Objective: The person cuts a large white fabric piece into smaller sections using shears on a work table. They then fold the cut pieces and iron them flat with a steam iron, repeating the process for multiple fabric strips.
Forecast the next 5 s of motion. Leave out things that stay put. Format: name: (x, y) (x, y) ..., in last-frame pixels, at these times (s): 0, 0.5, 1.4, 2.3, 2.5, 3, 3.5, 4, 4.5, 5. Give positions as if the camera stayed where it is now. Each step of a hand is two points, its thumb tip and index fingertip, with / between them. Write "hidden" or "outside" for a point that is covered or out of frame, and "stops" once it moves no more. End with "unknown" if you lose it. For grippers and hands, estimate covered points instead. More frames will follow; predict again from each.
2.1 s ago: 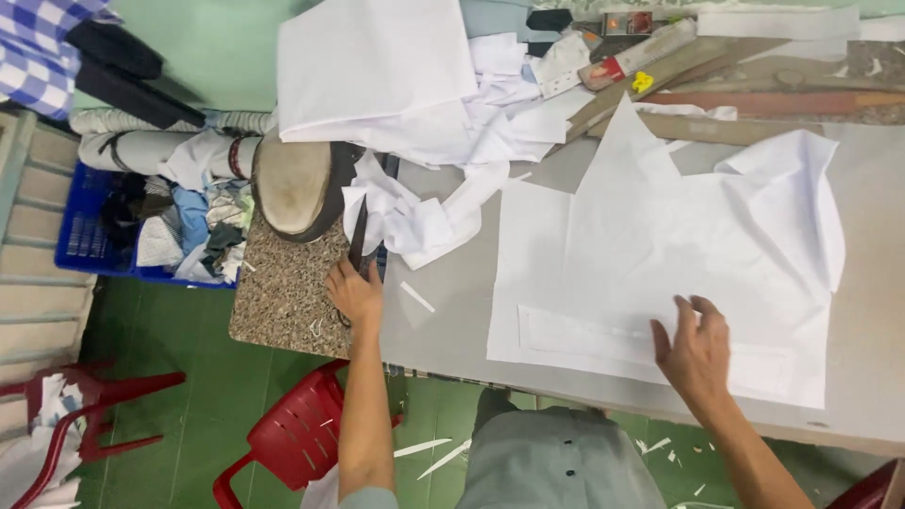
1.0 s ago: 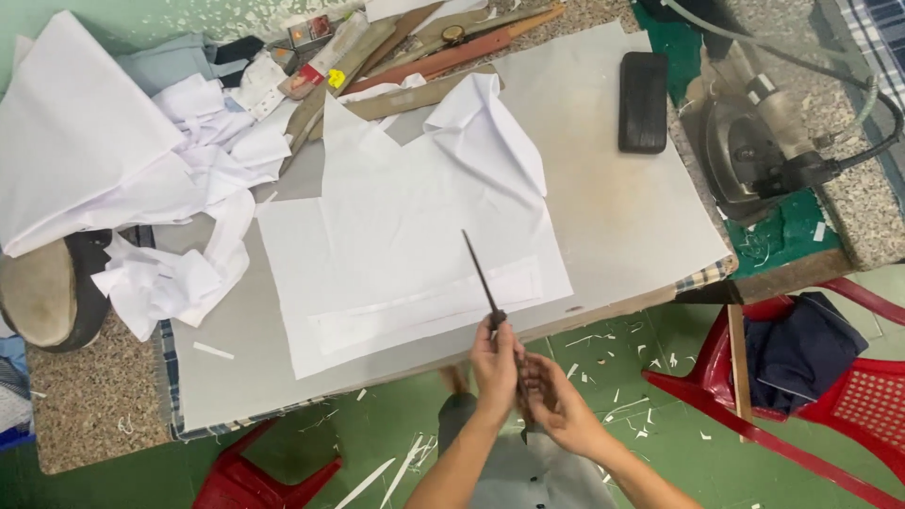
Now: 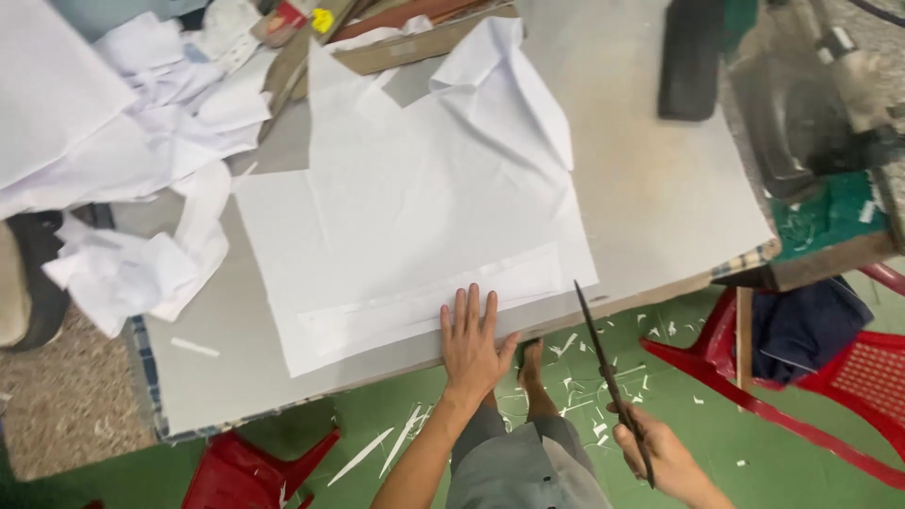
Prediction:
large black shears: (609, 376) (581, 360) (575, 327) (686, 221) (653, 224) (631, 202) (597, 210) (541, 232) (500, 248) (462, 261)
left hand: (518, 333)/(491, 292) (523, 327)/(496, 287) (523, 328)/(497, 290) (597, 283)/(540, 283) (599, 273)/(539, 279) (599, 270)/(537, 276) (596, 268)/(537, 274) (595, 269)/(536, 275) (592, 271)/(535, 275) (441, 302)/(392, 321)
right hand: (615, 430)/(601, 414) (591, 410)/(568, 407) (578, 367)/(566, 372) (738, 221)/(737, 244) (707, 222)/(692, 242) (687, 194)/(669, 204) (646, 205)/(634, 211) (587, 234)/(590, 231) (536, 253)/(543, 248) (495, 267)/(511, 265)

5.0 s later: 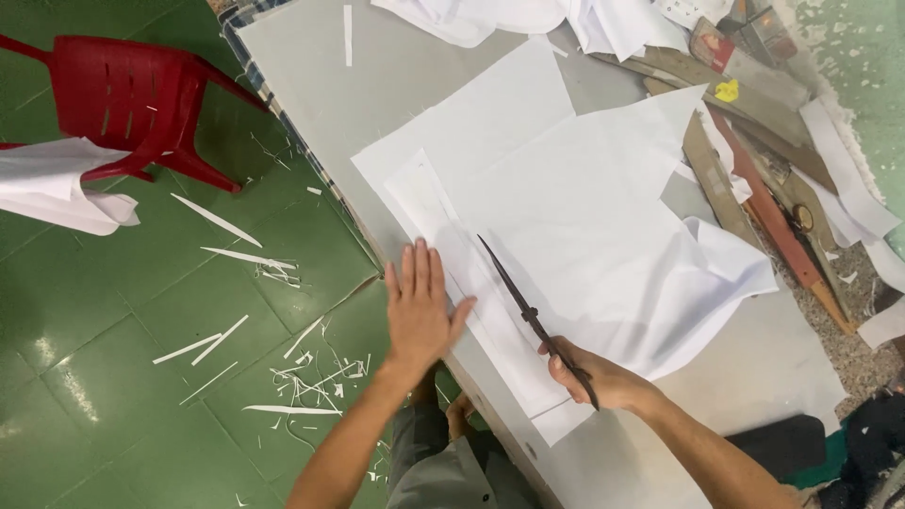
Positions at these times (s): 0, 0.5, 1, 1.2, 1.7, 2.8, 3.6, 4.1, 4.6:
large black shears: (530, 314) (504, 281) (478, 236) (472, 228) (457, 192) (318, 228) (344, 194) (443, 299) (602, 291)
small white fabric offcut: hidden hidden hidden hidden hidden hidden (385, 155) (342, 30) (339, 14)
left hand: (477, 303)/(438, 255) (464, 268)/(425, 220) (464, 269)/(427, 221) (465, 269)/(428, 221) (463, 269)/(427, 221) (350, 181)/(368, 154) (344, 176)/(360, 161) (334, 85)/(333, 49) (393, 168)/(379, 169)
right hand: (547, 357)/(537, 362) (516, 321)/(516, 339) (488, 268)/(489, 299) (480, 257)/(483, 291) (460, 224)/(472, 252) (282, 268)/(282, 259) (316, 225)/(294, 236) (408, 326)/(393, 333) (567, 336)/(583, 317)

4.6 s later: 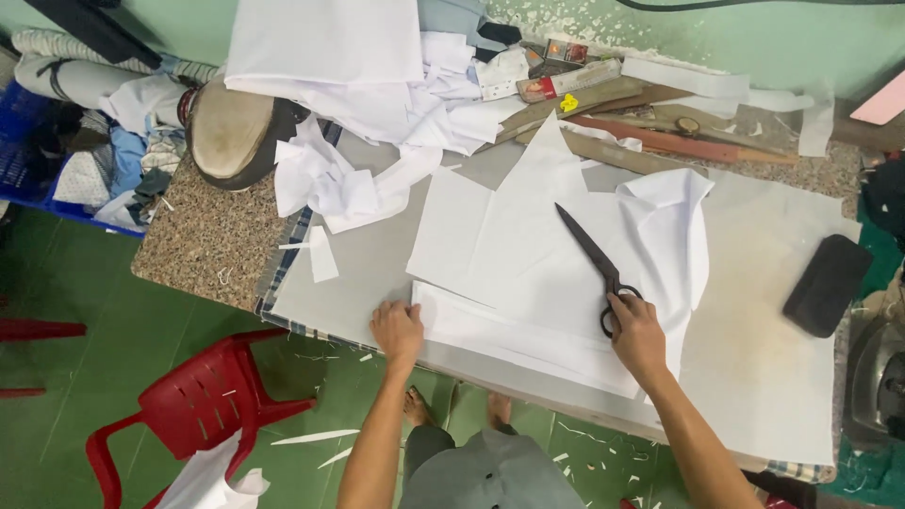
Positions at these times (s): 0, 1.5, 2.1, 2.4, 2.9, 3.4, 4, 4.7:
large black shears: (608, 273) (605, 267) (605, 267) (605, 267) (605, 267) (605, 267) (608, 264) (725, 306)
wide rectangular white fabric strip: (523, 344) (508, 341) (485, 340) (206, 393) (284, 381) stops
red plastic armchair: (201, 407) (201, 407) (201, 407) (201, 407) (195, 417) (261, 411) (283, 393) (283, 393)
left hand: (414, 306)/(406, 314) (429, 340)/(434, 333) (433, 342)/(431, 349) (196, 435)/(196, 436) (272, 445)/(256, 436) (329, 438)/(328, 424) (421, 281)/(419, 269) (541, 266)/(524, 229)
right hand: (615, 319)/(613, 298) (469, 374)/(471, 363) (456, 382)/(462, 366) (313, 408)/(305, 385) (216, 429)/(204, 406) (321, 384)/(314, 362) (601, 281)/(621, 265) (718, 329)/(732, 336)

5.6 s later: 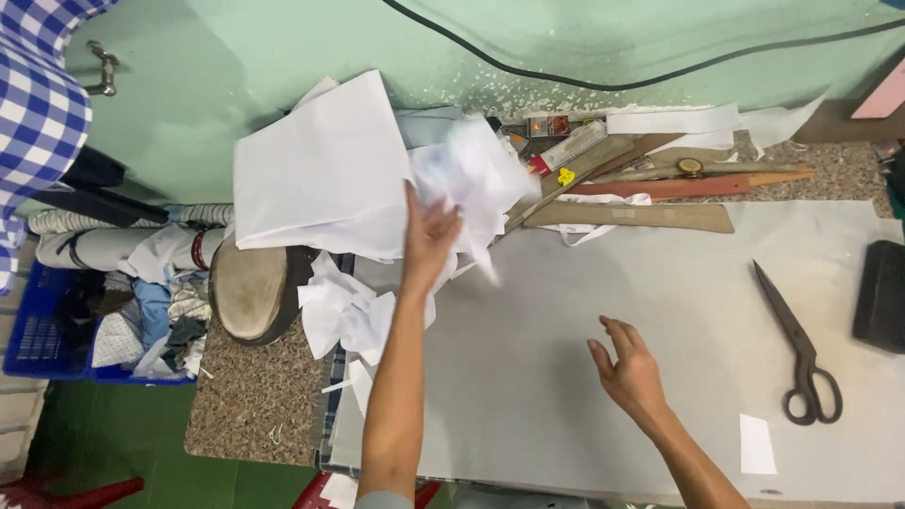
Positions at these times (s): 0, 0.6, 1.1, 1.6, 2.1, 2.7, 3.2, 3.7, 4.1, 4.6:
large black shears: (800, 346) (800, 346) (800, 346) (800, 346) (800, 346) (800, 346) (800, 355) (677, 290) (676, 282) (676, 282)
large white fabric piece: (474, 177) (396, 140) stops
long curved white collar band: (453, 284) (474, 282) (596, 339) (538, 312) (551, 368) (551, 368) (563, 360) (607, 427) (564, 420) (569, 426)
small folded white fabric piece: hidden hidden (676, 334) (771, 338) (392, 494) outside stops
left hand: (461, 235)/(416, 203) (469, 293)/(460, 288) (656, 361)/(644, 331) (553, 335)/(539, 312) outside outside (607, 395)/(587, 355) (620, 459)/(591, 416) (498, 430)/(485, 392) (734, 479)/(728, 433)
right hand: (591, 348)/(600, 322) (797, 470)/(825, 470) (701, 351)/(706, 352) (762, 357)/(760, 360) outside (482, 468)/(471, 447) (794, 387)/(801, 370) (684, 300)/(680, 278) (623, 457)/(623, 429) outside

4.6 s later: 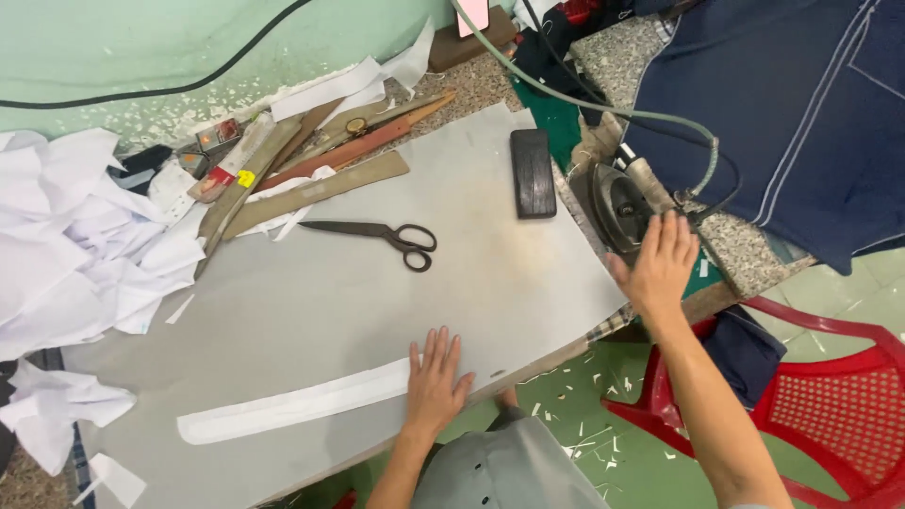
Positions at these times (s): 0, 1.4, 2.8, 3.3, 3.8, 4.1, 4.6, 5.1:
steam iron: (625, 205) (319, 402) (232, 415) (229, 418) (242, 416) (289, 412) (449, 340) (483, 314)
crumpled white fabric scrap: (59, 407) (59, 407) (86, 420) (104, 420) outside stops
small white fabric offcut: (117, 479) (117, 479) (126, 461) hidden hidden hidden hidden hidden
left hand: (470, 374)/(455, 338) (225, 456)/(180, 460) (150, 451)/(153, 436) (130, 441)/(104, 434) outside (224, 443)/(190, 425) (247, 436)/(210, 419) (283, 467)/(244, 454)
right hand: (605, 252)/(651, 218) (279, 427)/(297, 397) (181, 445)/(203, 417) (171, 448)/(202, 416) (183, 442)/(212, 410) (241, 439)/(265, 408) (417, 343)/(436, 322) (463, 335)/(470, 302)

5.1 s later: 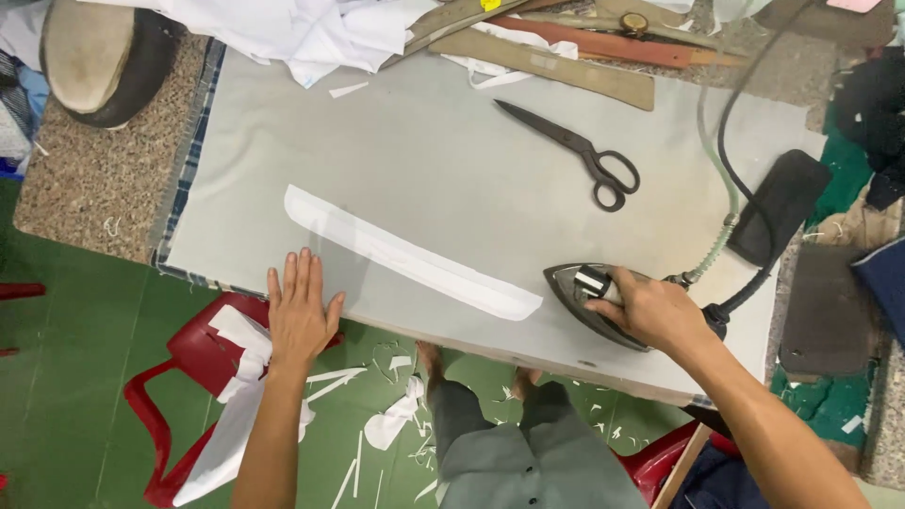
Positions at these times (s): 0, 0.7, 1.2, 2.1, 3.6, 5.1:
large black shears: (577, 144) (577, 144) (577, 144) (566, 229) (516, 348) (503, 154)
steam iron: (615, 304) (585, 295) (632, 309) (703, 294) (703, 294) (685, 289)
long curved white collar band: (410, 260) (410, 260) (365, 249) (352, 254) (364, 255) (364, 255)
left hand: (344, 293)/(321, 258) (368, 304)/(368, 273) (442, 325)/(428, 286) (444, 336)/(429, 301) (480, 355)/(454, 315) (490, 343)/(468, 295)
right hand: (592, 311)/(617, 286) (563, 291)/(590, 268) (617, 293)/(654, 280) (564, 295)/(581, 272) (543, 394)/(550, 389) (689, 336)/(735, 303)

